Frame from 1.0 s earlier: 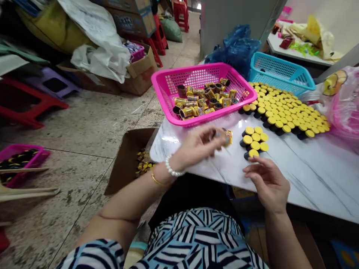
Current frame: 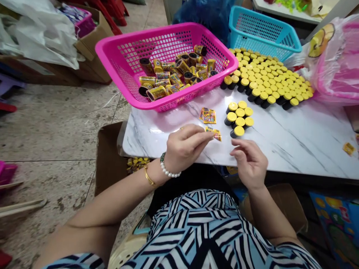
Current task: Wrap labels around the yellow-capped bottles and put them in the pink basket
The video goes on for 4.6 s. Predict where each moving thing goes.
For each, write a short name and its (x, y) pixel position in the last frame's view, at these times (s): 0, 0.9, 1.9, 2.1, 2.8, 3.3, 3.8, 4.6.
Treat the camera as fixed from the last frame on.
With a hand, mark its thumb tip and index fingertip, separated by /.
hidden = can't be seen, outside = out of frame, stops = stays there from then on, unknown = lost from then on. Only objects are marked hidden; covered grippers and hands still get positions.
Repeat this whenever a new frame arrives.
yellow printed label sleeve: (214, 134) (219, 150) (215, 147) (212, 154) (216, 143) stops
black bottle with yellow cap: (237, 132) (237, 132) (237, 132) (237, 132) (245, 143) (235, 148) (229, 144) (234, 144)
left hand: (210, 139)/(215, 134) (216, 149)/(213, 149) (212, 153)/(211, 147) (214, 152)/(210, 149) (215, 140)/(216, 143) (217, 138)/(215, 142) stops
right hand: (235, 150)/(233, 143) (223, 147)/(222, 153) (218, 149)/(217, 149) (225, 148)/(225, 145) (252, 146)/(250, 137) (241, 144)/(237, 143) (229, 150)/(239, 142) (237, 147)/(243, 141)

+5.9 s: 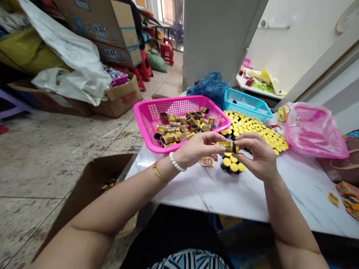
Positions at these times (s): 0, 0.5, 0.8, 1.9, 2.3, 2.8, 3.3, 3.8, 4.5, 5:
yellow printed label sleeve: (225, 146) (219, 151) (221, 153) (219, 156) (219, 153) (217, 151) hidden hidden hidden hidden
black bottle with yellow cap: (229, 147) (221, 152) (222, 153) (219, 156) (220, 153) (217, 152) hidden hidden hidden hidden
yellow printed label sleeve: (207, 161) (207, 161) (207, 161) (207, 161) (207, 161) (207, 161) (207, 161) (210, 159) (236, 150) (236, 150)
left hand: (229, 151)/(228, 145) (225, 156)/(223, 149) (222, 147)/(221, 147) (221, 144)/(218, 158) stops
right hand: (235, 155)/(236, 145) (222, 160)/(225, 152) (222, 160)/(224, 147) (223, 158)/(224, 153) (221, 159)/(223, 153) (221, 158)/(221, 152) (239, 148)/(238, 142) (244, 148)/(241, 144) (235, 150)/(232, 154) (238, 148)/(235, 156)

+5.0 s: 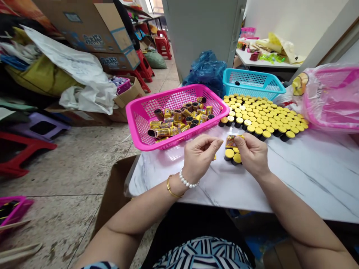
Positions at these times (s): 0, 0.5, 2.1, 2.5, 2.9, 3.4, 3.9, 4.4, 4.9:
yellow printed label sleeve: (233, 141) (227, 142) (218, 137) (219, 140) (220, 136) (220, 137) (222, 137) (218, 143) (219, 142)
black bottle with yellow cap: hidden hidden (244, 147) (251, 137) (234, 134) (229, 138) (232, 140) (223, 143) (222, 143)
left hand: (224, 141)/(223, 145) (222, 143)/(222, 140) (219, 136)/(222, 138) (221, 137)/(222, 140) (218, 137)/(219, 137) (219, 135)/(221, 138) (224, 145)/(220, 127) (226, 149)/(226, 136) (226, 147)/(226, 140)
right hand: (235, 139)/(234, 148) (231, 141)/(232, 149) (248, 145)/(250, 142) (251, 135)/(252, 130) (239, 140)/(240, 128) (236, 145)/(234, 135) (237, 150)/(236, 135) (233, 150)/(228, 140) (226, 153)/(226, 142)

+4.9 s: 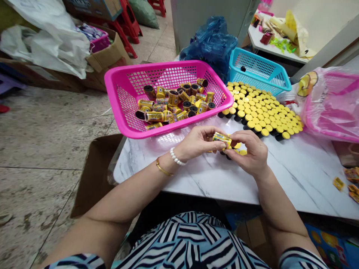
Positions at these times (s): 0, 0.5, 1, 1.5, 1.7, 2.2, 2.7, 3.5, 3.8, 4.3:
yellow printed label sleeve: (221, 139) (224, 145) (218, 108) hidden hidden hidden hidden hidden hidden hidden
black bottle with yellow cap: (223, 140) (225, 146) (217, 110) hidden hidden hidden hidden hidden hidden hidden
yellow printed label sleeve: (207, 147) (207, 147) (207, 147) (207, 145) (226, 144) (231, 136) (226, 139) (220, 150) (223, 151) (216, 133)
black bottle with yellow cap: (242, 154) (242, 154) (242, 154) (242, 154) (242, 154) (242, 154) (242, 154) (242, 154) (238, 153) (242, 130)
left hand: (229, 146)/(227, 137) (226, 136)/(227, 140) (216, 116)/(215, 132) (206, 142)/(206, 145) (224, 147)/(225, 146) (221, 138)/(220, 136) (221, 140)/(220, 138) (223, 142)/(221, 148) (226, 149)/(220, 149) (217, 132)/(216, 132)
right hand: (225, 150)/(228, 139) (230, 146)/(230, 140) (215, 108)/(217, 102) (256, 147)/(252, 146) (233, 146)/(230, 150) (231, 140)/(227, 145) (224, 144)/(223, 148) (241, 159)/(241, 156) (239, 156)/(240, 156) (246, 136)/(250, 121)

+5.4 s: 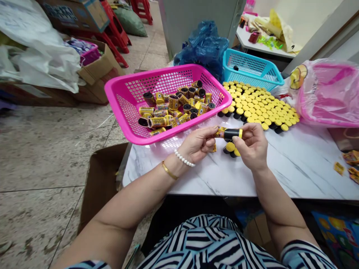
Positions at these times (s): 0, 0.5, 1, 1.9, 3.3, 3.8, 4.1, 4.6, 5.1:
black bottle with yellow cap: (233, 134) (233, 133) (232, 133) (229, 137) (229, 138) (230, 136) (227, 137) (222, 135) (227, 134)
left hand: (218, 128)/(219, 130) (217, 128)/(218, 131) (218, 129)/(220, 129) (218, 128)/(219, 132) (219, 127)/(217, 132) (231, 140)/(228, 131) (229, 137)/(226, 134) (229, 135)/(227, 132) (227, 131)/(223, 125)
right hand: (234, 137)/(242, 131) (234, 136)/(241, 131) (236, 136)/(243, 130) (228, 145)/(238, 135) (227, 145)/(237, 135) (231, 144)/(235, 132) (231, 142)/(229, 133) (228, 142)/(229, 133) (228, 140)/(229, 129)

